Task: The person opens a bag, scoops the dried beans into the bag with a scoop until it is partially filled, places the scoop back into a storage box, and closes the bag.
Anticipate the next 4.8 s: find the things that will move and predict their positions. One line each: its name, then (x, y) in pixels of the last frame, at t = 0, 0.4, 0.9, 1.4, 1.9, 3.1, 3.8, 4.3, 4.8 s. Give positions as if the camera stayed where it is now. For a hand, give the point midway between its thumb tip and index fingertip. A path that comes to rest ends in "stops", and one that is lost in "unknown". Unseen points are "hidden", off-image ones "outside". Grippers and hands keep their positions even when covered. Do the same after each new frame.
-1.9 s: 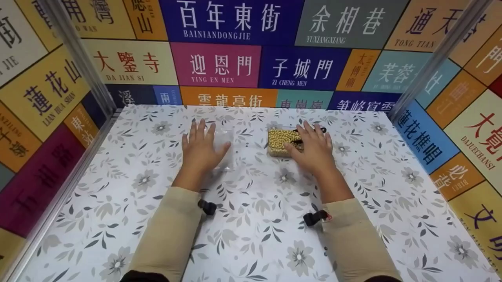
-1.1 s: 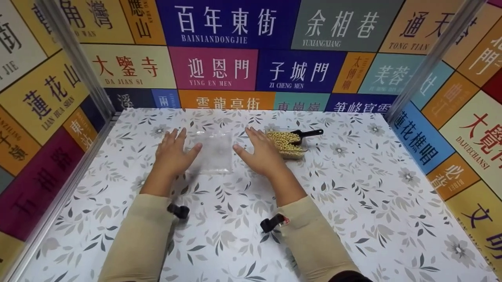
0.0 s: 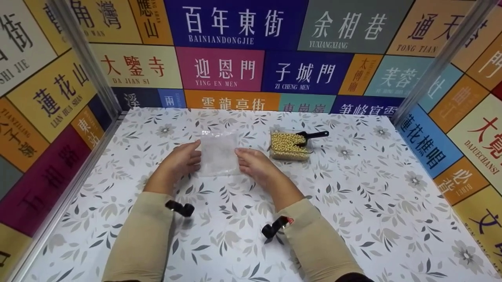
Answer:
clear plastic zip bag: (219, 153) (221, 148) (229, 143) (250, 141) (269, 141) (269, 147) (268, 150) (270, 153) (270, 154)
left hand: (202, 140) (207, 143) (215, 139) (236, 136) (255, 137) (265, 124) (272, 119) stops
right hand: (242, 147) (244, 144) (253, 142) (274, 140) (293, 142) (291, 126) (282, 120) (278, 122) (277, 124)

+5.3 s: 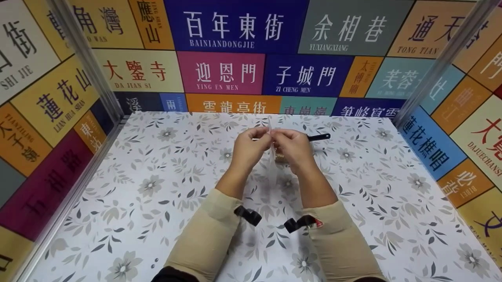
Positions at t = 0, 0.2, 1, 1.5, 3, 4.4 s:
left hand: (275, 128) (277, 129) (274, 132) (271, 131) (264, 127) (272, 132)
right hand: (276, 127) (275, 127) (278, 129) (281, 128) (293, 127) (293, 125)

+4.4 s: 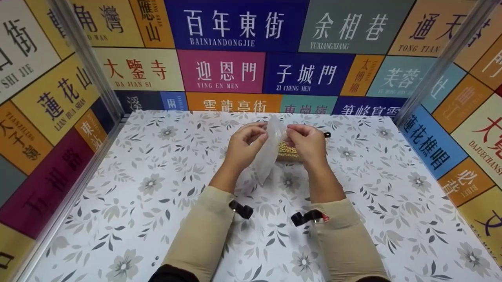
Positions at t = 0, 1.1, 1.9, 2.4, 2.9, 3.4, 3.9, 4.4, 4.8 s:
black plastic scoop: (327, 135) (305, 138) (304, 139) (304, 139) (303, 140) (302, 136) (302, 126) (291, 117) (281, 116)
left hand: (272, 131) (263, 129) stops
right hand: (293, 124) (319, 125) (313, 133) (315, 134) (318, 135) (318, 133) (320, 123) (310, 111) (301, 109)

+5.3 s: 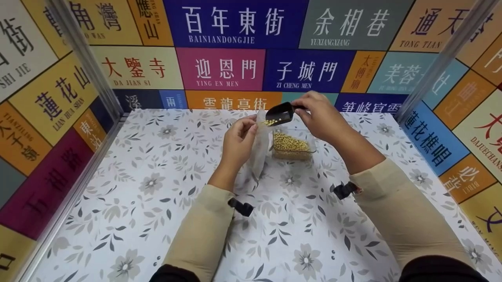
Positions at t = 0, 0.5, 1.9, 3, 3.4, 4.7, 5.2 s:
black plastic scoop: (281, 114) (286, 111) (311, 141) (304, 144) (303, 143) (301, 139) (302, 127)
right hand: (298, 106) (305, 103) (326, 134) (316, 140) (316, 139) (319, 135) (321, 124)

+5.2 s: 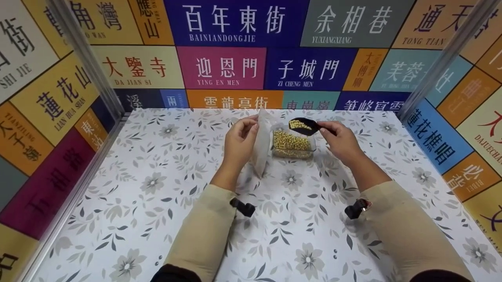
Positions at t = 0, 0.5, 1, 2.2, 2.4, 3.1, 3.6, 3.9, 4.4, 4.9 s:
black plastic scoop: (304, 126) (290, 112) (280, 113) (308, 119) (309, 125) (304, 134) (300, 137) (298, 138) (294, 139) (293, 138)
right hand: (323, 123) (311, 106) (298, 105) (325, 112) (326, 118) (318, 126) (312, 129) stops

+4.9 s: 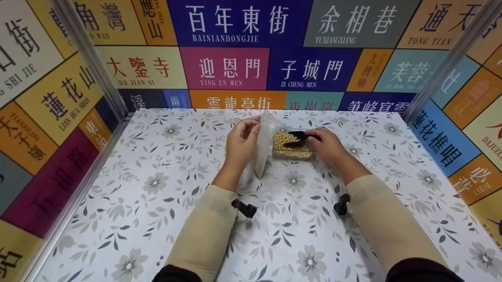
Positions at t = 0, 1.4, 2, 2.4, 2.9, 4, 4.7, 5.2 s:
black plastic scoop: (296, 139) (296, 111) (285, 114) (286, 114) (302, 111) (303, 143) (298, 143) (296, 142)
right hand: (312, 132) (317, 105) (304, 107) (305, 106) (322, 105) (316, 137) (311, 138) (309, 137)

